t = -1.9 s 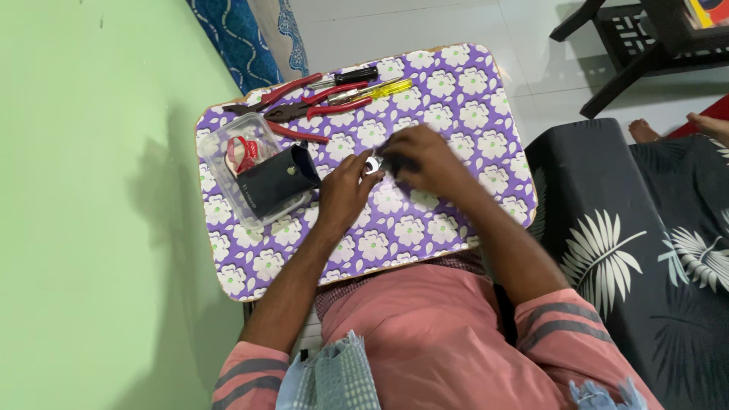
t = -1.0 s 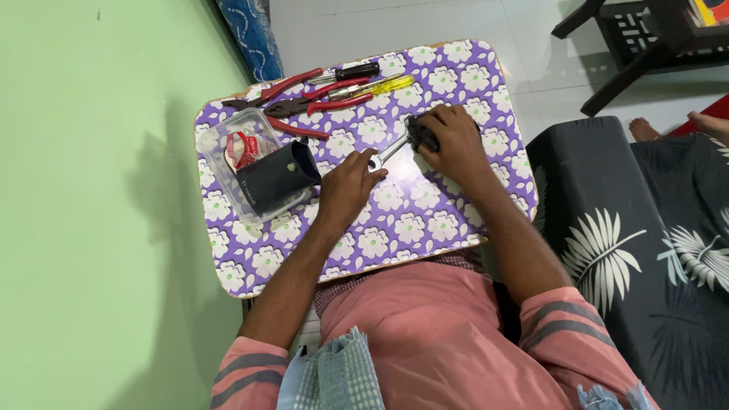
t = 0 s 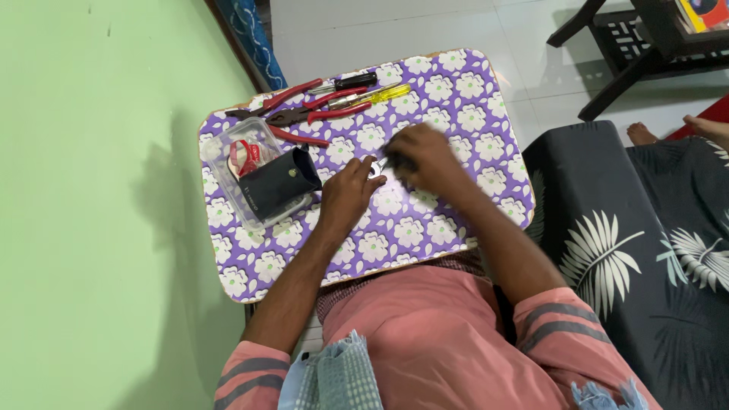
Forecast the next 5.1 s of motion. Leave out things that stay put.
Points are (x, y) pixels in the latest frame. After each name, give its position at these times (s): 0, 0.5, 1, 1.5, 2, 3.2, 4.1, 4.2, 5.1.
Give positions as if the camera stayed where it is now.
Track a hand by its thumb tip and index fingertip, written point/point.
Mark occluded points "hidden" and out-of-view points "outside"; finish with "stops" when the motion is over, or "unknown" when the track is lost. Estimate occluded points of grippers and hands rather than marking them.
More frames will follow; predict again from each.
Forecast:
black tasseled cloth: (400, 158) (421, 143) (395, 168) (390, 174) (417, 145) (404, 158) (397, 165) (402, 161) (401, 161)
left hand: (384, 181)/(372, 159) (384, 181)/(370, 161) (383, 183)/(371, 161) (379, 186)/(370, 163) (395, 202)/(376, 164) (371, 179)/(371, 154) (381, 180)/(373, 149) stops
right hand: (396, 170)/(387, 151) (414, 156)/(410, 140) (391, 178)/(386, 162) (385, 184)/(375, 158) (412, 156)/(409, 136) (405, 171)/(396, 151) (400, 185)/(383, 158) (406, 178)/(388, 153) (403, 172)/(392, 149)

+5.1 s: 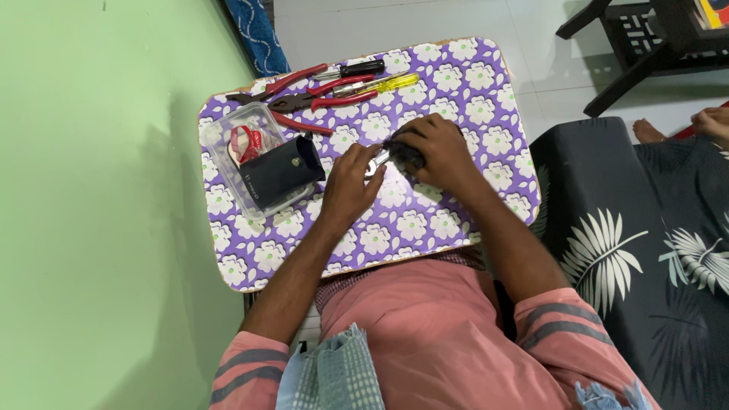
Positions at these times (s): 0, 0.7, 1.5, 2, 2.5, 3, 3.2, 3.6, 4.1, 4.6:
black tasseled cloth: (407, 153) (400, 157) (397, 164) (424, 134) (434, 115) (394, 155) (415, 133) (422, 128) (413, 136) (395, 157)
silver wrench: (382, 157) (377, 158) (387, 153) (393, 150) (396, 145) (371, 163) (389, 151) (396, 148) (391, 150) (377, 165)
right hand: (408, 164)/(398, 140) (400, 174)/(394, 145) (398, 179)/(390, 155) (421, 146)/(413, 124) (424, 140)/(429, 102) (403, 166)/(392, 139) (417, 146)/(407, 123) (426, 139)/(420, 119) (417, 155)/(412, 127) (399, 171)/(390, 150)

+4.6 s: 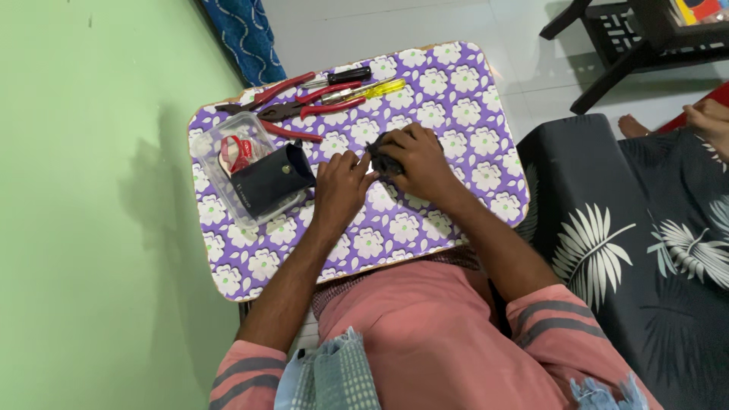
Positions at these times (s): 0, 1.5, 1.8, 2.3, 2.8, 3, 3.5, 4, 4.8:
black tasseled cloth: (388, 158) (399, 144) (418, 131) (407, 145) (393, 160) (413, 135) (395, 156) (403, 147) (396, 165)
silver wrench: (370, 166) (382, 151) (387, 148) (384, 154) (370, 166) (386, 151) (374, 163) (378, 158) (370, 166)
right hand: (393, 172)/(383, 152) (405, 167)/(394, 152) (423, 141)/(413, 134) (406, 162)/(395, 142) (393, 181)/(378, 159) (413, 152)/(405, 126) (400, 174)/(383, 151) (401, 163)/(397, 135) (393, 188)/(383, 148)

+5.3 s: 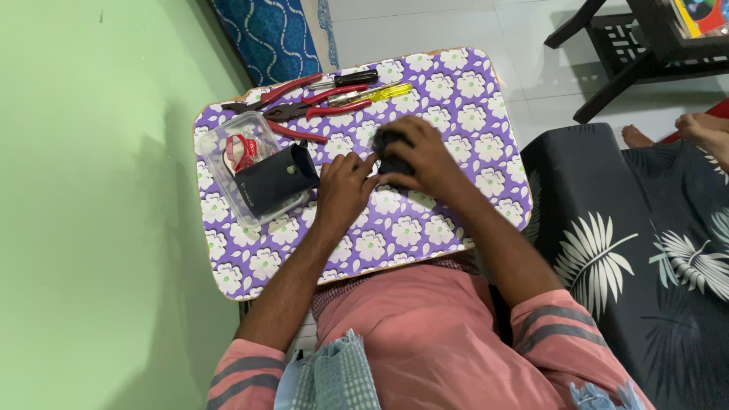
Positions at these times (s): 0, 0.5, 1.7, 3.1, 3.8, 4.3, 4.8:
black tasseled cloth: (394, 155) (395, 160) (407, 145) (415, 148) (424, 151) (423, 139) (413, 146)
silver wrench: (376, 165) hidden (380, 162) (387, 155) stops
right hand: (381, 183)/(388, 151) (408, 174)/(395, 138) (411, 151)/(403, 123) (415, 153)/(418, 126) (419, 156)/(419, 138) (430, 143)/(418, 126) (398, 176)/(408, 151)

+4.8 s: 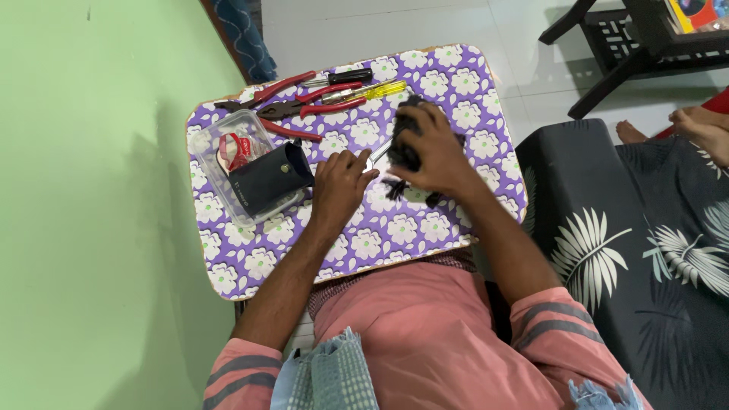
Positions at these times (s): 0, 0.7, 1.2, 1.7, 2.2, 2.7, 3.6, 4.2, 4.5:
black tasseled cloth: (410, 142) (392, 154) (400, 154) (414, 141) (398, 155) (411, 148) (409, 147) (417, 128) (410, 137)
silver wrench: (383, 151) (370, 164) (376, 158) (385, 150) (370, 161) (382, 148) stops
right hand: (396, 173)/(406, 147) (395, 172)/(387, 134) (402, 158)/(388, 140) (411, 152)/(403, 125) (388, 175)/(376, 149) (412, 153)/(401, 132) (409, 152)/(391, 128) (422, 146)/(409, 120) (411, 152)/(395, 124)

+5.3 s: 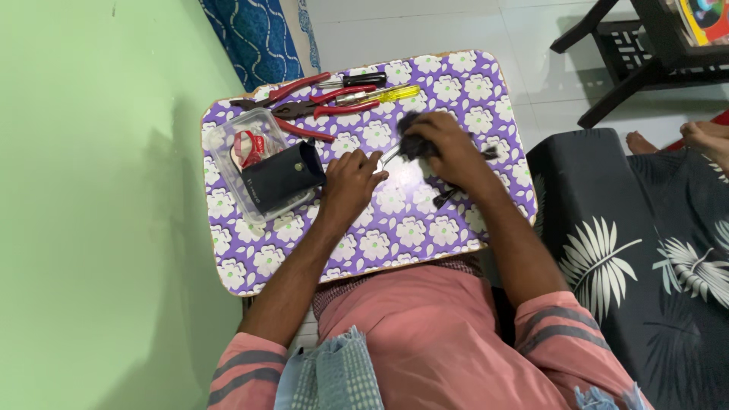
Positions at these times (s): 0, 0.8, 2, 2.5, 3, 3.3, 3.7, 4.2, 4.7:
black tasseled cloth: (419, 141) (421, 150) (420, 143) (405, 161) (434, 133) (398, 168) (398, 168) (421, 146) (423, 148)
silver wrench: (391, 155) (389, 156) (391, 154) (379, 166) (396, 151) stops
right hand: (431, 155)/(410, 131) (435, 171)/(420, 147) (418, 148)/(406, 130) (404, 175)/(390, 155) (431, 143)/(423, 124) (399, 183)/(387, 161) (400, 183)/(387, 164) (413, 157)/(409, 130) (414, 158)/(408, 133)

